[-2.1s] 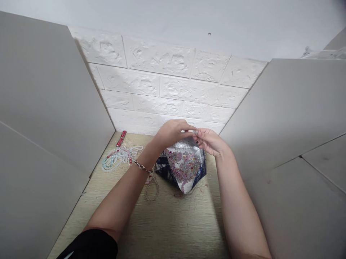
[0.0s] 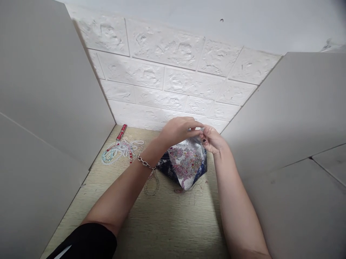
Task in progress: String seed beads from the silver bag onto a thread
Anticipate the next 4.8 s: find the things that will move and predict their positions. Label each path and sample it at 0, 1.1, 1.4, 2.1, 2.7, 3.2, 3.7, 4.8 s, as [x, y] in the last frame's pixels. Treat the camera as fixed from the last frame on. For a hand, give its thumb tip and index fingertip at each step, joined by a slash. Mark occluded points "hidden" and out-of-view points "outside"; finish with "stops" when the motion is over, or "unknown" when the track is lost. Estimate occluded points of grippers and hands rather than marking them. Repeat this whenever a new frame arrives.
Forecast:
clear thread with pink beads: [200, 129] [205, 135] [199, 135] [185, 136] [205, 136] hidden hidden hidden
left hand: [200, 133]/[203, 128] [197, 143]/[196, 140] [201, 138]/[199, 136] [193, 117]/[197, 120] [184, 164]/[182, 156] [190, 184]/[188, 177] [194, 184]/[197, 182] [187, 187]/[187, 187]
right hand: [203, 130]/[199, 130] [210, 115]/[204, 127] [196, 134]/[195, 139] [183, 134]/[185, 149] [208, 115]/[207, 130] [199, 141]/[199, 138] [200, 139]/[201, 140] [202, 139]/[203, 140]

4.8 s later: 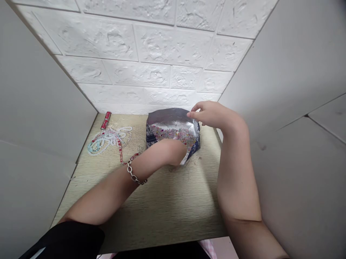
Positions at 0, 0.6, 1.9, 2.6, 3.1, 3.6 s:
clear thread with pink beads: hidden hidden hidden [180, 113] [186, 106] [193, 113]
left hand: [178, 166]/[178, 166] [175, 132]/[177, 126] [183, 132]/[182, 135] [183, 97]/[186, 101] unknown
right hand: [188, 116]/[191, 117] [188, 116]/[192, 117] [189, 117]/[191, 118] [172, 124]/[169, 123] [180, 109]/[182, 118] [190, 112]/[194, 120]

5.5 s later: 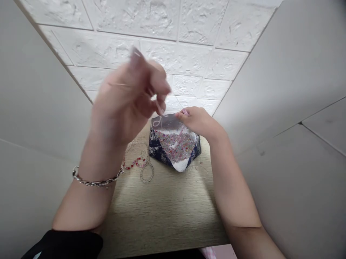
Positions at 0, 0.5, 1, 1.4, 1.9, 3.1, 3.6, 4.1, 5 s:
clear thread with pink beads: [184, 113] [182, 109] [185, 126] [158, 131] [164, 132] [190, 118] [192, 122] [184, 124] [195, 95]
right hand: [177, 114]/[182, 124] [187, 111]/[190, 122] [185, 126]/[190, 130] [160, 140]/[155, 131] [168, 132]/[168, 137] [198, 84]/[190, 72] [195, 109]/[188, 112] [186, 120]/[186, 128] [201, 91]/[190, 91]

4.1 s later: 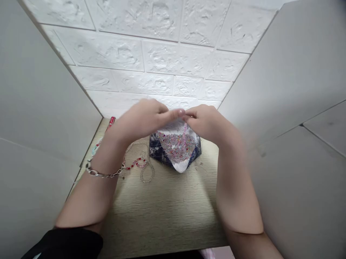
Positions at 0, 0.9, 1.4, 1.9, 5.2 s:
clear thread with pink beads: [185, 124] [197, 95] [184, 120] [175, 127] hidden
left hand: [183, 121]/[164, 130] [138, 41]/[159, 85] [119, 31]/[145, 76] [167, 75]/[168, 103] [112, 143]/[113, 141]
right hand: [188, 120]/[187, 129] [202, 92]/[192, 92] [187, 120]/[182, 124] [181, 133]/[173, 126] unknown

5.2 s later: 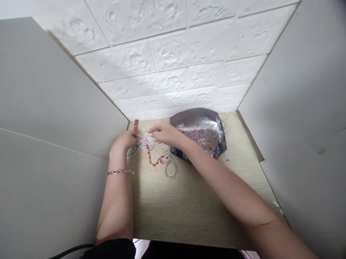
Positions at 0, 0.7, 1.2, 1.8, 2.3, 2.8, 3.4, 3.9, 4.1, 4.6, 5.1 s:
red and blue bead strand: [150, 157] [147, 151] [154, 162] [160, 205] [162, 205] [162, 205] [157, 206] [139, 191] [140, 191] [155, 187] [156, 188]
clear bead loop: [171, 169] [171, 169] [171, 169] [171, 169] [171, 169] [171, 169] [171, 169] [171, 169] [171, 169] [170, 161] [170, 159]
left hand: [138, 142]/[139, 141] [148, 140]/[146, 147] [146, 144]/[140, 156] [149, 166]/[144, 168] [148, 157]/[143, 161] [155, 155]/[154, 156] [151, 143]/[150, 147] [109, 129]/[94, 121] [117, 139]/[112, 131] [144, 150]/[149, 150] [129, 144]/[135, 140]

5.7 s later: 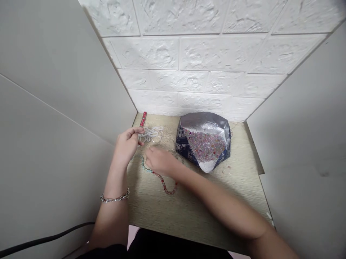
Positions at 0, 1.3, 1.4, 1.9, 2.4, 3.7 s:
right hand: [146, 158]/[147, 157] [161, 148]/[159, 150] [158, 145]/[158, 147] [147, 154]/[148, 157] [146, 153]/[143, 154] [160, 136]/[155, 137]

